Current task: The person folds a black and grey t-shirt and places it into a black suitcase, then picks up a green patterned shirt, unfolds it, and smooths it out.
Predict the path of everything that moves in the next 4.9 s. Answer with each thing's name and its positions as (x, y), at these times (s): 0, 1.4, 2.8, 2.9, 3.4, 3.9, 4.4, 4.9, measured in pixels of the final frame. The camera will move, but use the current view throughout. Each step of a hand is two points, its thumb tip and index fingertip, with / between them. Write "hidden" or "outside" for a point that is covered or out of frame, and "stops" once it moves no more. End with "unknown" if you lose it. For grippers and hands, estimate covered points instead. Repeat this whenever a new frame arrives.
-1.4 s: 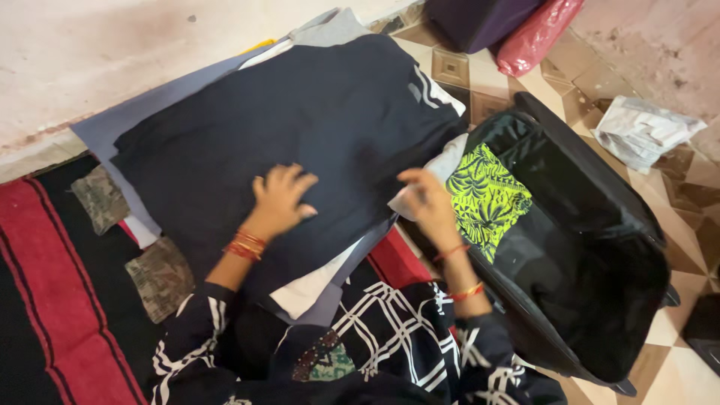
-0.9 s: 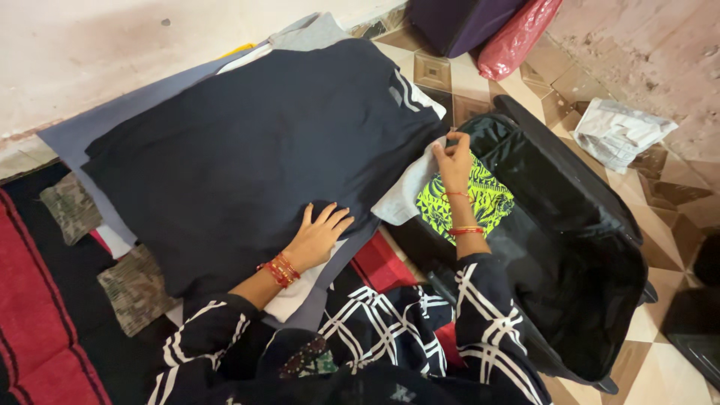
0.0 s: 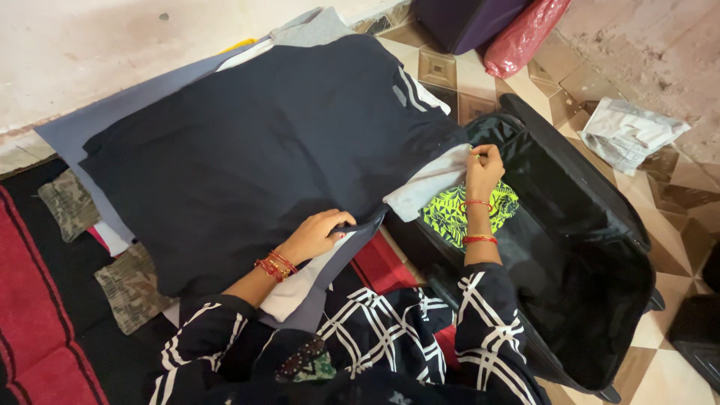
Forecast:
black t-shirt with grey sleeves: (264, 158) (284, 157) (258, 168) (259, 166) (256, 162) (254, 162) (260, 164) (260, 164)
left hand: (341, 235)/(352, 223) (334, 232)/(345, 223) (336, 240)/(347, 231) (338, 242)/(347, 230) (336, 243)/(360, 226) (343, 246)/(360, 229) (344, 247)/(359, 225) (343, 253)/(358, 227)
right hand: (474, 154)/(474, 153) (440, 158)/(447, 151) (370, 141)/(377, 128) (387, 138)/(390, 127) (420, 129)/(422, 122) (426, 125)/(435, 114) (392, 176)/(413, 130) (388, 185)/(416, 128)

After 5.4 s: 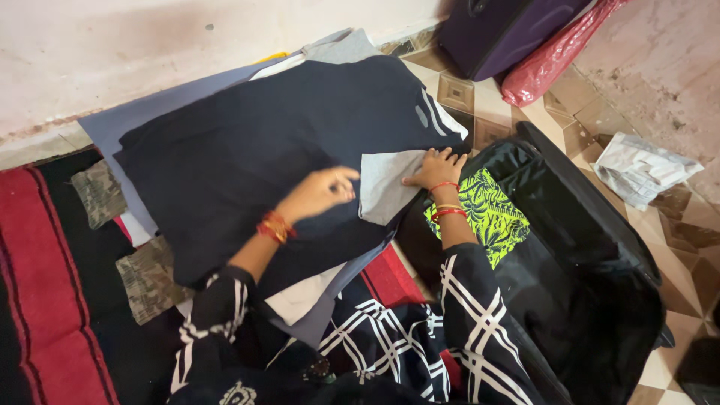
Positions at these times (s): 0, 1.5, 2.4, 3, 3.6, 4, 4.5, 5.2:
black t-shirt with grey sleeves: (283, 169) (296, 174) (291, 175) (297, 167) (299, 168) (294, 171) (292, 174) (299, 171)
left hand: (348, 193)/(355, 178) (324, 71)/(317, 61) (331, 55)/(333, 51) (324, 97)/(341, 90) (357, 102)/(358, 97) (307, 89)/(305, 75) (293, 67)/(291, 69) (337, 77)/(340, 63)
right hand: (403, 184)/(436, 149) (410, 178)/(430, 151) (411, 176)/(430, 149) (412, 174)/(431, 152) (411, 175)/(429, 153) (413, 174)/(431, 153) (415, 175)/(432, 154) (421, 158)/(444, 134)

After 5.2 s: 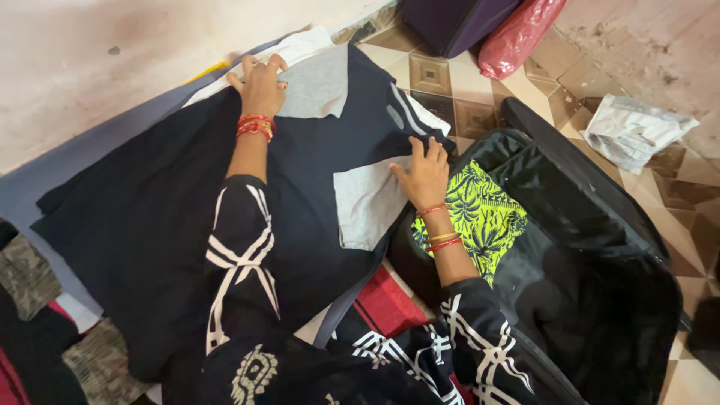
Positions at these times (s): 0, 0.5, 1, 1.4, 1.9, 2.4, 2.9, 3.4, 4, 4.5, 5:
black t-shirt with grey sleeves: (259, 202) (239, 204) (234, 197) (239, 192) (229, 190) (236, 189) (230, 196) (230, 198) (240, 203) (251, 211) (238, 219)
left hand: (284, 86)/(284, 70) (315, 72)/(309, 47) (307, 59)/(329, 45) (297, 68)/(311, 38) (331, 131)/(334, 100) (340, 176)/(340, 158) (337, 170)/(340, 165) (340, 152)/(331, 134) (336, 294)/(343, 259) (297, 328)/(289, 293) (229, 344)/(226, 337)
right hand: (392, 167)/(414, 137) (427, 145)/(442, 119) (427, 141)/(433, 122) (427, 131)/(434, 106) (399, 152)/(399, 131) (403, 157)/(400, 131) (420, 142)/(428, 135) (425, 144)/(433, 128) (396, 173)/(396, 165) (399, 188)/(398, 187) (396, 188)/(390, 194)

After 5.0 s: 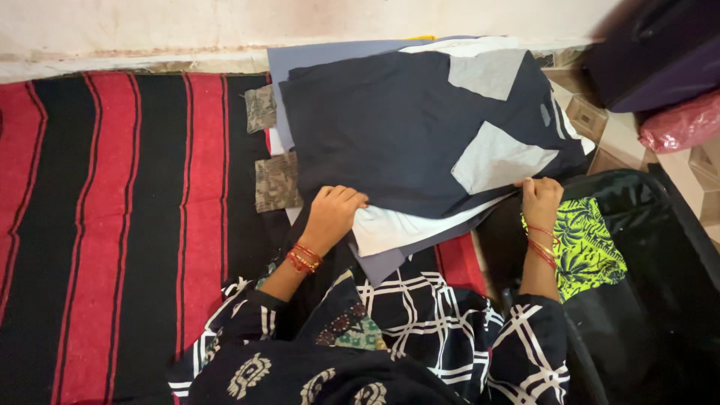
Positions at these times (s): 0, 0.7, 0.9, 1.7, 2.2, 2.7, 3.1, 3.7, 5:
open black suitcase: (630, 298) (630, 298) (630, 298) (630, 298) (630, 298) (630, 298) (630, 298) (630, 298) (653, 311)
left hand: (364, 205)/(364, 200) (396, 215)/(389, 213) (395, 238)/(396, 222) (402, 253)/(416, 234) (394, 217)/(395, 199) (379, 247)/(386, 214) (347, 238)/(355, 218) (341, 242)/(334, 235) (516, 249)/(535, 213)
right hand: (527, 180)/(518, 184) (524, 184)/(516, 194) (524, 184)/(517, 195) (423, 220)/(433, 192) (417, 254)/(428, 231) (388, 253)/(391, 232) (383, 246)/(386, 231) (384, 249)/(387, 243) (565, 271)/(564, 276)

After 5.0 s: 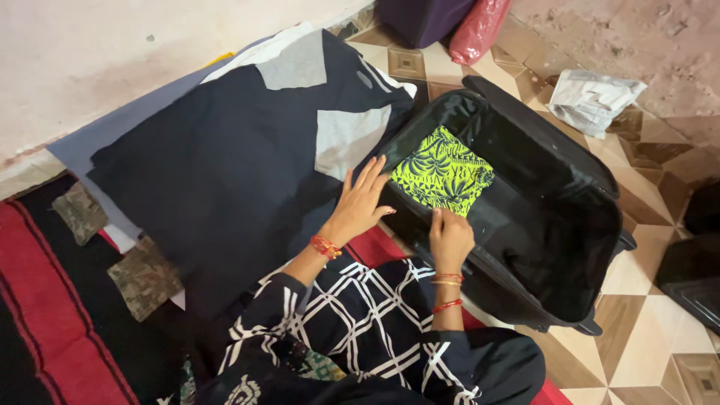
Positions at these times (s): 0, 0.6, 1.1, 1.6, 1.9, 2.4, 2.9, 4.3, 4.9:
left hand: (393, 211)/(389, 175) (405, 214)/(414, 183) (360, 161)/(359, 158) (359, 186)/(354, 157) (348, 188)/(344, 158) (351, 191)/(347, 162) (353, 192)/(352, 163) (357, 197)/(359, 171) (357, 196)/(358, 171)
right hand: (436, 208)/(438, 212) (424, 209)/(433, 218) (419, 212)/(431, 226) (419, 176)/(424, 166) (402, 121)/(401, 108) (388, 126)/(391, 119) (404, 111)/(406, 102) (388, 132)/(393, 130) (386, 138)/(388, 133)

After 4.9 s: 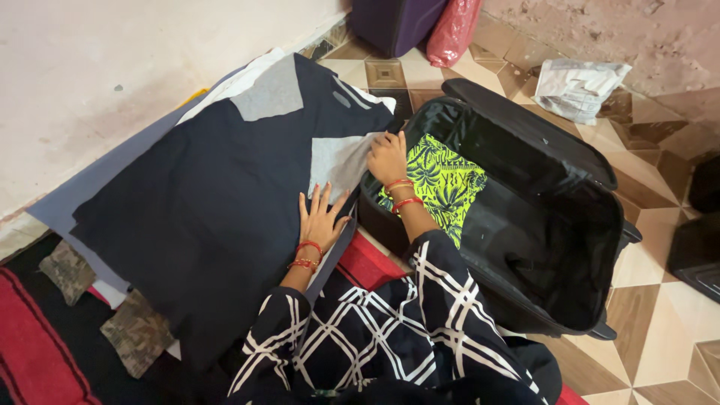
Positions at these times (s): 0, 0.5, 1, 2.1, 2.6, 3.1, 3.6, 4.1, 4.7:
left hand: (349, 216)/(347, 190) (346, 220)/(344, 192) (350, 163)/(355, 148) (323, 147)/(313, 141) (315, 163)/(299, 141) (315, 175)/(316, 161) (299, 183)/(300, 146) (332, 199)/(340, 185) (264, 138)/(260, 124)
right hand: (371, 152)/(373, 146) (369, 154)/(368, 148) (386, 149)/(385, 147) (375, 157)/(375, 153) (376, 157)/(376, 153) (376, 158)/(375, 154) (375, 156)/(374, 152) (374, 154)/(373, 150) (364, 135)/(360, 123)

